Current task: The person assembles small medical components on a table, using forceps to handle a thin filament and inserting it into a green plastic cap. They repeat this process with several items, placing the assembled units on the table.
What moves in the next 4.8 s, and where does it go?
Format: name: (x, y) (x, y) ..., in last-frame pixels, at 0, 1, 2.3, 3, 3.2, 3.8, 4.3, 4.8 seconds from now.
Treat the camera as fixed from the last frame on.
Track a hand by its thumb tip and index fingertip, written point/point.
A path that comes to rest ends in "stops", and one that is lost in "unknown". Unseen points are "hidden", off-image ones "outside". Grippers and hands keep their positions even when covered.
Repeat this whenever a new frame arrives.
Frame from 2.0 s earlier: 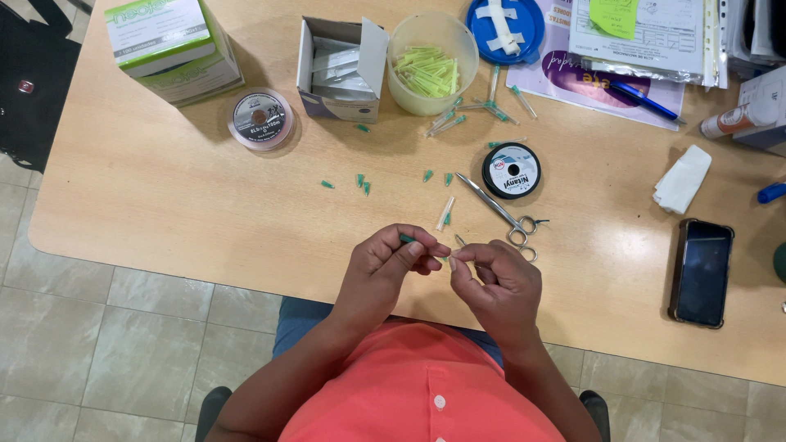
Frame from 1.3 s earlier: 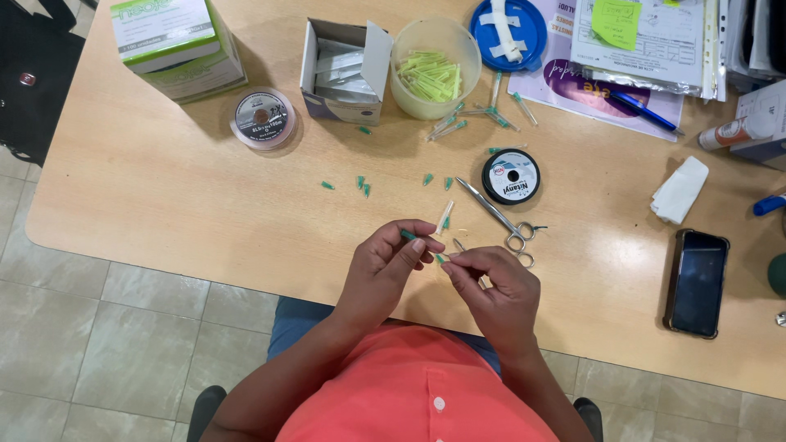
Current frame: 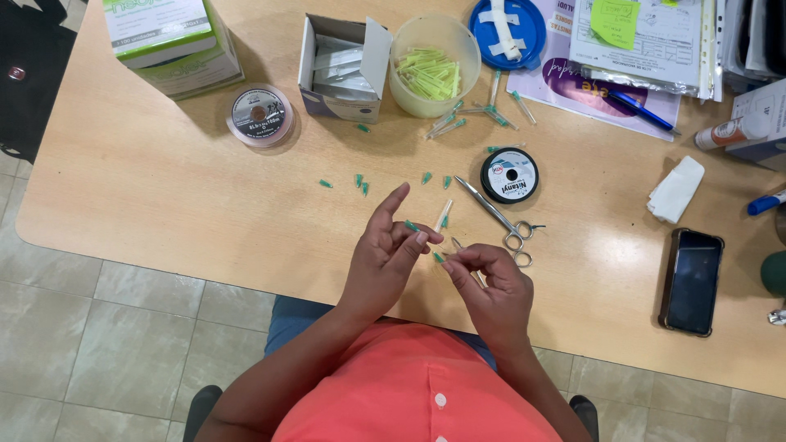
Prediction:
green plastic needle hub: (411, 226) (421, 230) (438, 253) (440, 250) (439, 246) (437, 242) (437, 246) (438, 250)
green plastic needle hub: (437, 257) (438, 256) hidden (437, 276) stops
thin needle with clear filament: (426, 243) (432, 246) (444, 270) (441, 266) (441, 265) (436, 259) (437, 263) (438, 267)
left hand: (421, 234)/(407, 188) (429, 241)/(403, 193) (442, 263)/(443, 246) (443, 253)/(443, 237) stops
right hand: (452, 262)/(467, 255) (449, 263)/(458, 258) (504, 214)/(501, 216) (436, 231)/(440, 219) (468, 203)/(467, 204) (440, 221)/(442, 218) (437, 234)/(439, 223) (438, 239)/(439, 225)

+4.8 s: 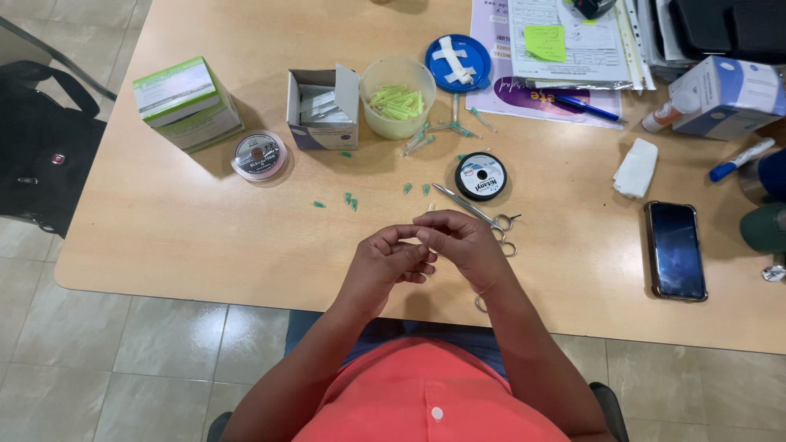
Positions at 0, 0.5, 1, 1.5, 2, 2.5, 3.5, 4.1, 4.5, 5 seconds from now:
steel forceps: (480, 301) (480, 301) (480, 301) (480, 301) (480, 301) (480, 301) (468, 267) (478, 277) (490, 286) (498, 285)
green plastic needle hub: (422, 243) (422, 245) (433, 255) (436, 263) (430, 263) (396, 250) (390, 262) (400, 243) stops
green plastic needle hub: (428, 272) (428, 272) (428, 272) (428, 272) (428, 272) (428, 272) (428, 272) (425, 249) stops
thin needle with clear filament: (425, 258) (425, 262) (436, 271) (438, 278) (432, 282) (415, 256) (410, 264) (420, 243) stops
left hand: (427, 247)/(427, 232) (423, 254)/(424, 239) (437, 267)/(437, 249) (439, 276)/(442, 257) (433, 276)/(434, 258) (405, 254)/(401, 250) (395, 264)/(395, 262) (406, 245)/(405, 245) (402, 246)/(392, 249) (399, 247)/(396, 247)
right hand: (420, 232)/(419, 220) (415, 230)/(415, 226) (433, 237)/(429, 237) (433, 218)/(426, 217) (423, 238)/(423, 244) (415, 273)/(418, 254) (475, 275)/(475, 255) (490, 306)/(496, 269) (510, 316)/(514, 291) (519, 311)/(518, 289)

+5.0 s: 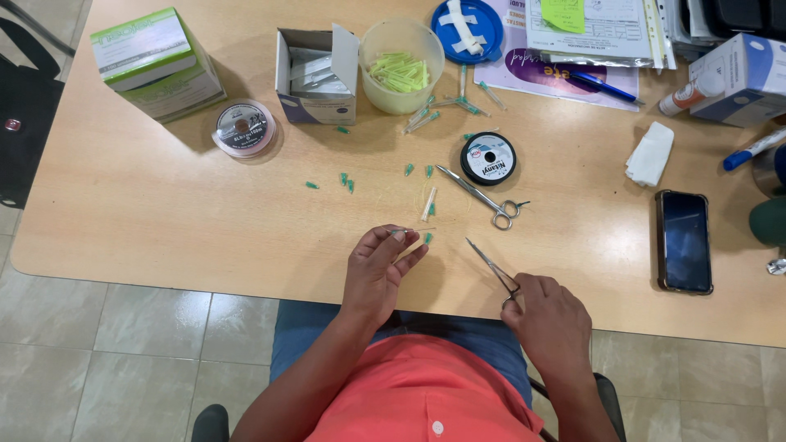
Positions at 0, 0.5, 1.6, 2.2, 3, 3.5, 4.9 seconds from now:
steel forceps: (499, 274) (441, 295) (424, 288) (424, 291) (427, 298) (426, 293) (452, 258)
green plastic needle hub: (397, 231) (394, 233) (406, 247) (407, 249) (410, 257) (409, 252) (422, 260)
thin needle with clear filament: (421, 228) (420, 229) (429, 243) (432, 245) (430, 254) (431, 252) (440, 260)
left hand: (400, 236)/(397, 235) (401, 239)/(399, 239) (408, 247)/(412, 251) (409, 250)/(415, 252) (413, 256)/(419, 259) (411, 250)/(418, 252) (420, 257)/(429, 263)
right hand: (522, 303)/(522, 280) (419, 336)/(435, 326) (406, 326)/(429, 323) (407, 329)/(426, 328) (438, 342)/(429, 345) (406, 327)/(424, 321) (444, 277)/(447, 258)

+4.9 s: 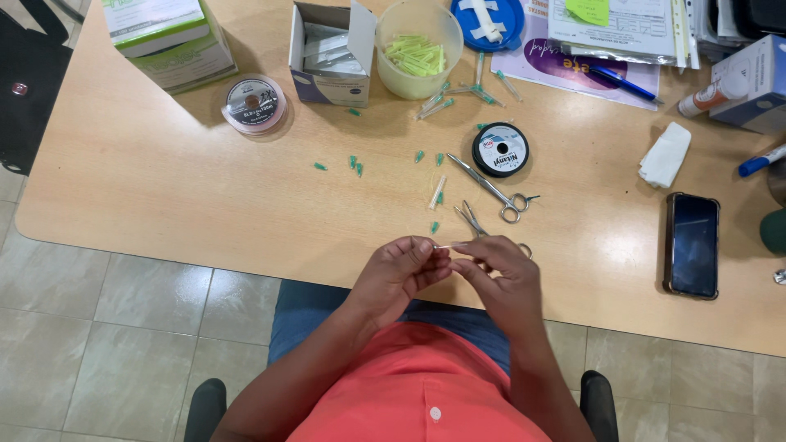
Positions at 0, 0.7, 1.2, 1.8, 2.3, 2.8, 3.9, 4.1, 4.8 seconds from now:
green plastic needle hub: (429, 246) (405, 229) hidden hidden hidden hidden hidden hidden (360, 182)
thin needle with clear filament: (447, 247) (548, 273) (437, 248) hidden hidden (433, 251) hidden hidden hidden
left hand: (427, 242)/(436, 249) (406, 228)/(411, 232) (427, 246)/(430, 246) (410, 234)/(407, 250) (416, 243)/(415, 250) (424, 248)/(420, 258) (413, 246)/(414, 246) (403, 232)/(403, 232) (435, 266)/(433, 251)
right hand: (450, 263)/(455, 244) (525, 266)/(524, 269) (440, 247)/(446, 250) (491, 243)/(497, 246) (496, 225)/(499, 228) (436, 256)/(437, 256) (515, 225)/(515, 227) (510, 226)/(509, 227) (436, 256)/(445, 262)

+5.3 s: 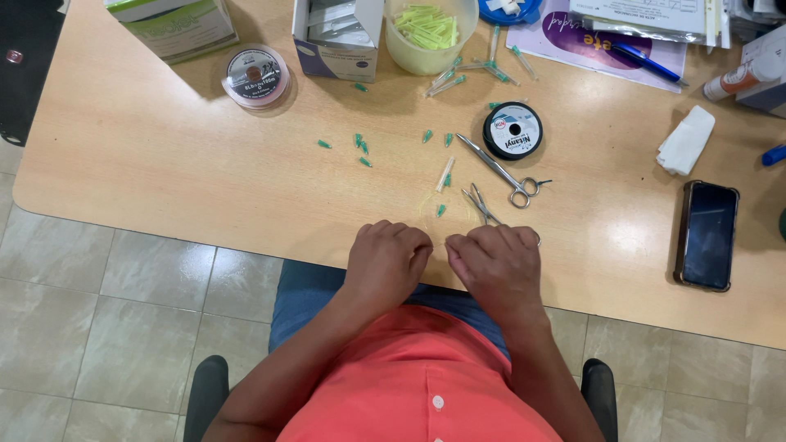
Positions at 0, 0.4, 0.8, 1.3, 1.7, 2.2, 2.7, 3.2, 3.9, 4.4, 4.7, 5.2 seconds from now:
thin needle with clear filament: hidden (457, 240) (450, 241) (445, 247) (497, 240) (451, 249) hidden hidden hidden (469, 242) (466, 241) (455, 250)
left hand: (428, 250)/(427, 248) (430, 247)/(432, 245) (439, 239)/(444, 236) (419, 219)/(424, 214) (381, 196)/(387, 193) (444, 259)/(446, 265) (444, 263)/(449, 267) (445, 269)/(444, 278) (454, 272)/(450, 276) (437, 249)/(438, 246) (427, 228)/(433, 223) (432, 232)/(437, 224)
right hand: (450, 247)/(455, 245) (468, 233)/(467, 236) (453, 242)/(455, 240) (449, 251)/(453, 249) (504, 243)/(505, 241) (454, 250)/(452, 240) (443, 255)/(442, 248) (444, 250)/(440, 244) (446, 249)/(444, 248) (491, 222)/(492, 221) (475, 241)/(477, 236) (452, 256)/(461, 246)

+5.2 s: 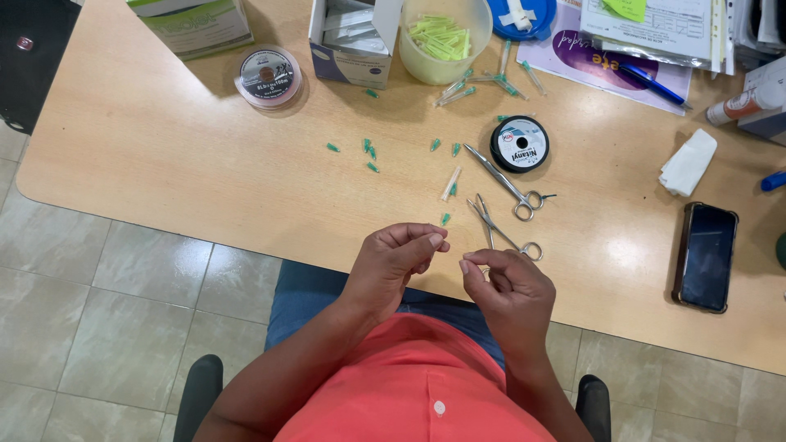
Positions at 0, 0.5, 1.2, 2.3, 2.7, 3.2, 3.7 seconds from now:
left hand: (441, 239)/(445, 231) (443, 241)/(447, 241) (445, 247)/(450, 243) (447, 250)/(451, 247) (447, 248)/(450, 240) (454, 251)/(456, 244) (454, 253)/(455, 245)
right hand: (460, 264)/(469, 254) (463, 260)/(467, 258) (462, 259)/(464, 261) (458, 262)/(465, 252) (452, 269)/(480, 241) (457, 264)/(465, 261) (458, 265)/(464, 263)

